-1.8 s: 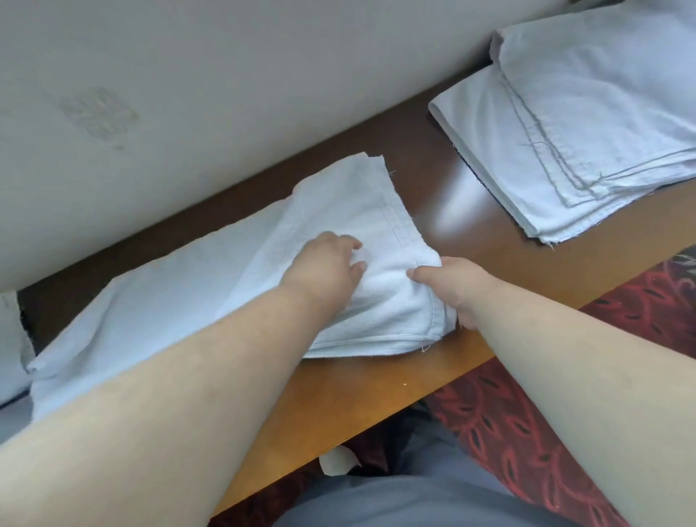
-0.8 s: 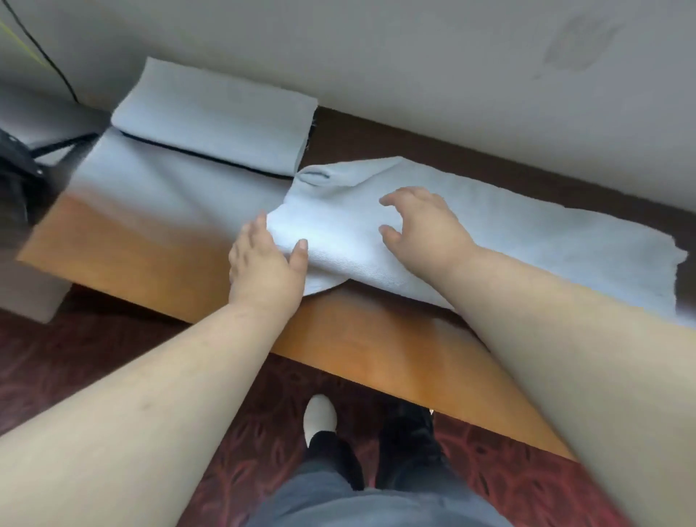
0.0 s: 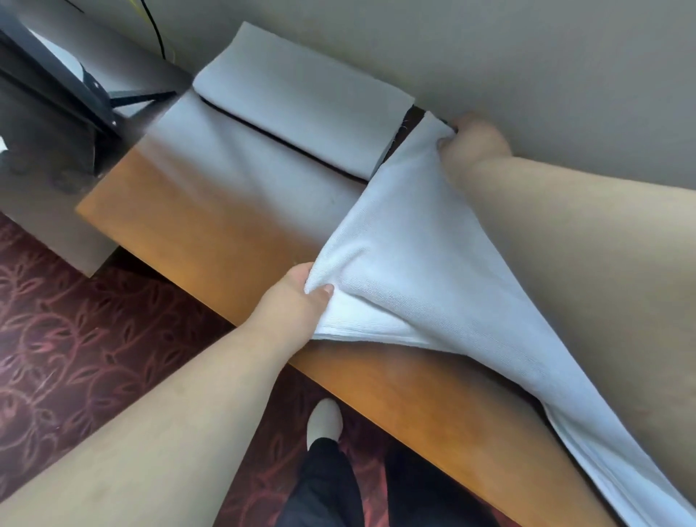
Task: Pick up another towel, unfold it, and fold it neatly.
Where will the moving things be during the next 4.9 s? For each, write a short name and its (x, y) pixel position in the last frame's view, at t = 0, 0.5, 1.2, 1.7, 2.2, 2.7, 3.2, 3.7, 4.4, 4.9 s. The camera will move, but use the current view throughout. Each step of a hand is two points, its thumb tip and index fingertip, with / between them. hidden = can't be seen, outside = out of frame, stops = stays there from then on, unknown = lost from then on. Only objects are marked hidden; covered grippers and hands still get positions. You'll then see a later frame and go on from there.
white towel with embossed lettering: (489, 310) (572, 318) (573, 342) (572, 362) (570, 383) (599, 406) (639, 442) (636, 423) (561, 362) (561, 362)
left hand: (328, 280)/(325, 263) (324, 288)/(336, 294) (356, 372)/(368, 366) unknown
right hand: (449, 137)/(454, 127) (479, 295)/(475, 274) (588, 433)/(557, 414) unknown

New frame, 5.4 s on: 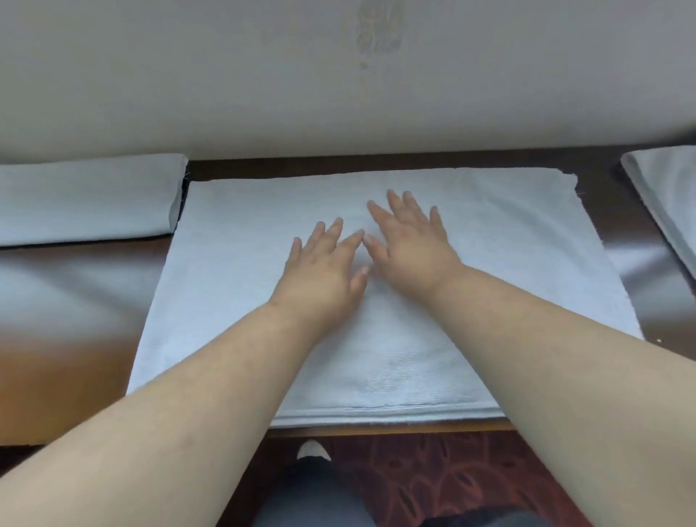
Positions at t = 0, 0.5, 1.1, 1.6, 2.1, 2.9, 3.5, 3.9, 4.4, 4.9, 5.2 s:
white towel with embossed lettering: (383, 283) (383, 283) (383, 283) (465, 325) (480, 309) (417, 258) (285, 252) (296, 276) (319, 261) (348, 251) (347, 259)
left hand: (362, 265)/(357, 227) (283, 227)/(267, 201) (564, 336)/(563, 293) (596, 208)/(544, 181) (572, 187)/(559, 172) (416, 118)/(390, 121) (194, 152)/(189, 133) (199, 212)/(195, 177) (347, 292)/(329, 256) (334, 281)/(355, 251) (325, 312)/(309, 269)
right hand: (365, 236)/(374, 202) (523, 204)/(552, 180) (600, 373)/(610, 330) (615, 354)/(633, 350) (591, 338)/(636, 354) (416, 381)/(458, 355) (92, 321)/(121, 307) (232, 230)/(222, 231) (358, 247)/(371, 215) (379, 289)/(389, 256) (392, 297)/(408, 253)

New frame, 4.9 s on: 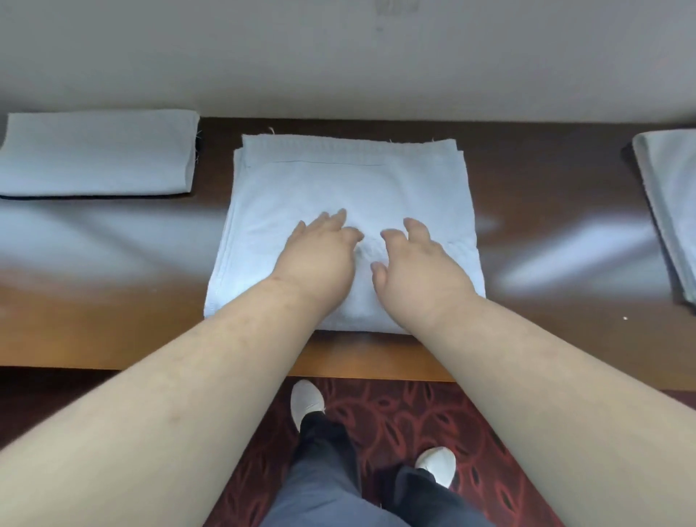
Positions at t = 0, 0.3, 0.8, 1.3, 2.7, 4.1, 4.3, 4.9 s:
white towel with embossed lettering: (350, 223) (349, 230) (349, 230) (349, 232) (349, 175) (364, 200) (345, 165) (36, 70)
left hand: (336, 251)/(357, 224) (326, 278)/(313, 238) (297, 333)/(287, 277) (232, 325)/(245, 289) (320, 144)/(329, 113) (263, 176)/(269, 207) (219, 139)/(222, 178) outside
right hand: (376, 261)/(388, 231) (388, 269)/(406, 228) (406, 335)/(422, 275) (465, 340)/(449, 294) (395, 138)/(394, 112) (460, 164)/(450, 190) (449, 130)/(438, 159) (227, 62)/(218, 73)

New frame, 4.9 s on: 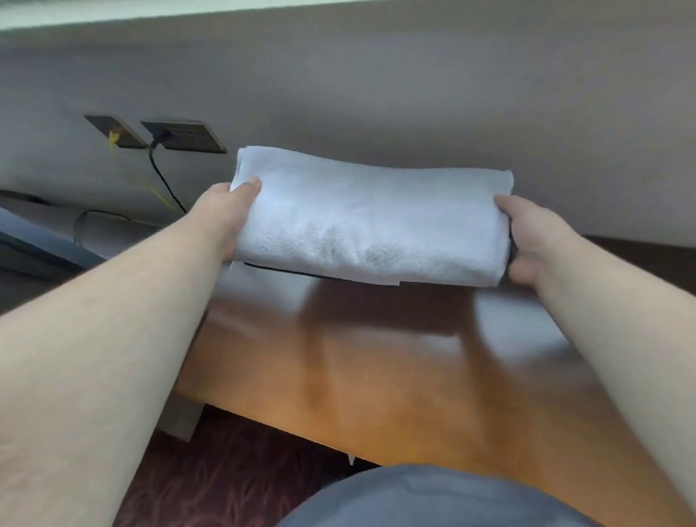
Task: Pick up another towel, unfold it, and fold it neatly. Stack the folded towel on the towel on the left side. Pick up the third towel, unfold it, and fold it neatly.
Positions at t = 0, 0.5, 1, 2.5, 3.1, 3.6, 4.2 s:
white towel with embossed lettering: (372, 221) (314, 212) (321, 232) (291, 218) stops
left hand: (254, 175)/(249, 189) (227, 166)/(223, 186) (249, 198)/(226, 207) (578, 291)/(584, 215) unknown
right hand: (491, 202)/(476, 207) (402, 200)/(395, 215) (402, 211)/(414, 223) outside unknown

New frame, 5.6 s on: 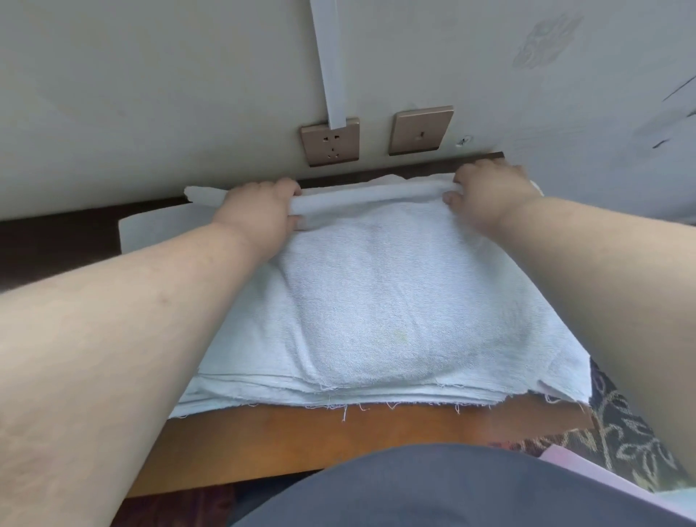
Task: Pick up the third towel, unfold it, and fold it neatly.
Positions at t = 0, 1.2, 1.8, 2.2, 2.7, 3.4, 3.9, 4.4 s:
white towel with frayed edges: (381, 288) hidden hidden hidden outside outside outside outside

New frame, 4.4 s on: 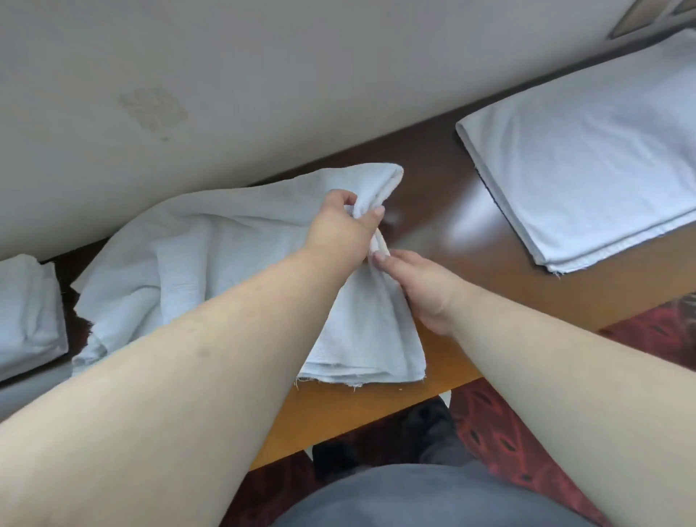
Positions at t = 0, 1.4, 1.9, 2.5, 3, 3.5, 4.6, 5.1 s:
white towel with frayed edges: (245, 261) (299, 257) (307, 269) (304, 280) (303, 282) (218, 325) (234, 327) (245, 339)
left hand: (377, 204)/(359, 201) (368, 313)/(375, 286) (392, 325)/(397, 306) (405, 361)/(412, 326) (219, 380)/(201, 356) (173, 403)/(150, 390) (129, 447)/(126, 433) (141, 448)/(137, 426)
right hand: (369, 255)/(361, 260) (494, 262)/(498, 248) (515, 279)/(509, 267) (498, 282)/(516, 255) (245, 327)/(232, 304) (140, 317)/(115, 316) (179, 426)/(178, 407) (153, 425)/(162, 426)

